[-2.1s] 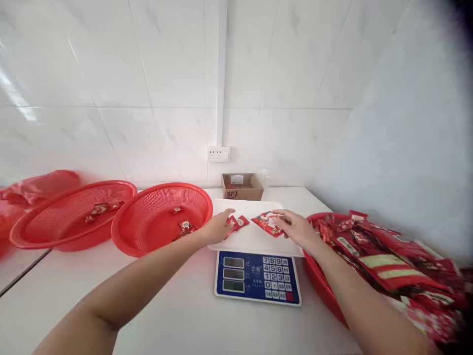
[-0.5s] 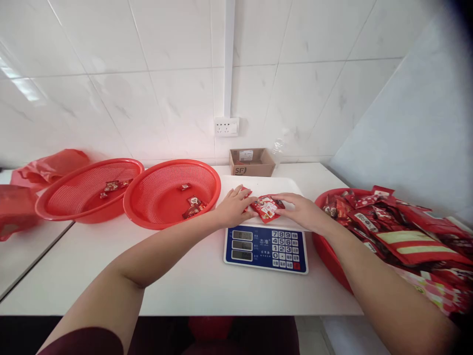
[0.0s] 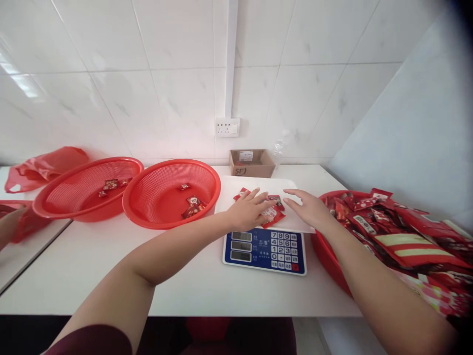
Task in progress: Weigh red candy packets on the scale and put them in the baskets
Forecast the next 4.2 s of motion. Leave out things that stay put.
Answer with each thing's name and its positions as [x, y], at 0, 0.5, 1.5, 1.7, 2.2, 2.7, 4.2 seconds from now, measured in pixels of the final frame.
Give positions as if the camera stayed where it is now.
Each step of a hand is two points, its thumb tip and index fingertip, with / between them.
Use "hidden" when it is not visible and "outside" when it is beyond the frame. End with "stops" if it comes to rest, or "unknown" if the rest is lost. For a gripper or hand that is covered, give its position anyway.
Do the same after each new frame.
small red packet with yellow character: hidden hidden hidden hidden hidden [331, 192] [258, 192]
left hand: [271, 219]/[275, 203] [246, 196]/[248, 179] [238, 229]/[244, 218] [243, 230]/[248, 221] [248, 237]/[255, 227] [246, 242]/[252, 230] [250, 228]/[251, 209]
right hand: [284, 198]/[281, 191] [286, 199]/[281, 193] [332, 189]/[324, 188] [330, 205]/[325, 204] [322, 200]/[323, 205] [331, 192]/[331, 195] [278, 207]/[268, 200]

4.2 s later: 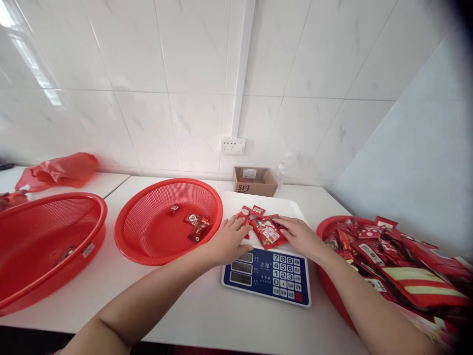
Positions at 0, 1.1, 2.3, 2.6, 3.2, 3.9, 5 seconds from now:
left hand: [252, 248]/[253, 228] [272, 242]/[264, 210] [261, 231]/[258, 211] [251, 228]/[250, 209] [223, 303]/[229, 280] [207, 294]/[205, 275] [197, 291]/[206, 273]

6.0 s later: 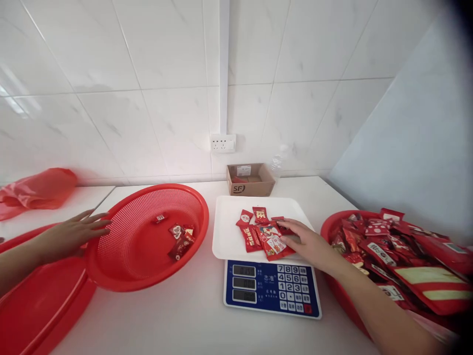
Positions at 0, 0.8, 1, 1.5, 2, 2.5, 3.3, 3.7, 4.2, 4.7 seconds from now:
long red packet with gold lettering: [250, 237] [250, 237] [250, 237] [250, 237] [250, 237] [247, 245] [186, 246] hidden hidden hidden
small red packet with yellow character: [260, 214] [260, 214] [260, 214] [260, 214] [260, 214] [260, 214] [260, 214] [226, 221] [182, 231] [179, 227]
red plastic mesh basket: [148, 237] [71, 218] [54, 226] stops
red plastic mesh basket: [33, 296] [146, 257] [151, 243] stops
left hand: [85, 242]/[112, 236] [121, 215]/[118, 206] [147, 210]/[144, 193] [245, 232]/[260, 224] [221, 221]/[230, 223] [231, 247]/[254, 243] [223, 221]/[230, 213] [254, 221]/[262, 220] [204, 217]/[208, 213] [281, 256]/[278, 222]

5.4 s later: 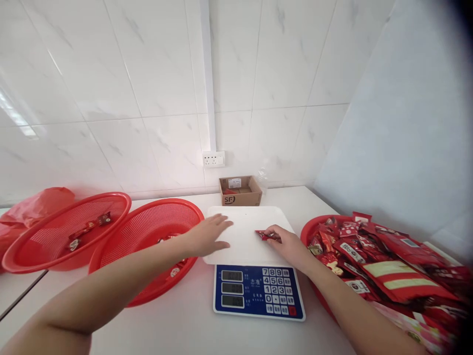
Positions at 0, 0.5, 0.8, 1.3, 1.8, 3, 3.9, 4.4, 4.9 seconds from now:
square red packet with white picture: [203, 245] [150, 245] stops
small dark red candy packet: [267, 236] [254, 241] [232, 239] [200, 238] [174, 237] stops
red packet with white label: hidden hidden hidden hidden hidden [268, 284] [163, 254] [172, 238] [179, 223]
left hand: [229, 245]/[233, 224] [254, 245]/[257, 240] [231, 243]/[236, 239] [193, 252]/[200, 235] [211, 275]/[224, 256] [273, 283]/[270, 295] [183, 285]/[188, 260] [170, 261]/[180, 246] [182, 221]/[189, 221]
right hand: [268, 239]/[264, 236] [258, 237]/[262, 246] [261, 238]/[264, 246] [271, 231]/[268, 231] [336, 282]/[333, 264] [292, 269]/[278, 255] [312, 257]/[309, 243] unknown

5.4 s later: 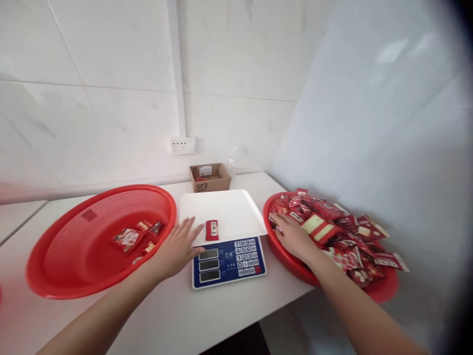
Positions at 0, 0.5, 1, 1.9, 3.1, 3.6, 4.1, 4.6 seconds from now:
red packet with pale yellow stripes: [319, 229] [308, 229] [259, 200] [218, 217] [218, 217] [205, 212] [202, 210] [202, 209]
red packet with white label: hidden hidden hidden hidden [248, 214] [233, 215] stops
red packet with white label: hidden hidden hidden hidden [233, 196] [234, 192] [220, 222] [220, 226]
left hand: [203, 248]/[204, 225] [208, 242]/[208, 223] [205, 249]/[206, 227] [199, 258]/[202, 233] [218, 253]/[216, 228] [212, 229]/[210, 223] [209, 231]/[207, 218] [169, 288]/[176, 269]
right hand: [278, 228]/[269, 216] [304, 233]/[303, 217] [260, 205]/[257, 190] [291, 231]/[282, 220] [225, 195]/[227, 197] [229, 192]/[227, 188] [219, 225]/[214, 210] [280, 254]/[278, 242]

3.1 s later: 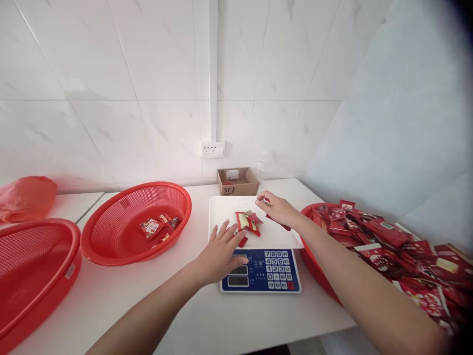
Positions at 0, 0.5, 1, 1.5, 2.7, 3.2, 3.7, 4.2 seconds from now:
red packet with pale yellow stripes: [247, 223] [233, 214] [230, 212] stops
red packet with white label: [281, 222] [262, 221] stops
red packet with white label: [265, 201] [265, 197] [249, 227] [249, 231] stops
left hand: [249, 259]/[246, 232] [241, 233]/[238, 226] [239, 234]/[236, 221] [203, 284]/[208, 267] [238, 280]/[241, 252] [228, 282]/[232, 259] [222, 287]/[228, 267] [231, 299]/[240, 278]
right hand: [257, 200]/[258, 202] [260, 197]/[257, 192] [249, 229]/[243, 214] [320, 271]/[317, 258] [314, 270]/[310, 255] [314, 267]/[312, 254] [314, 274]/[309, 257] [314, 272]/[312, 258]

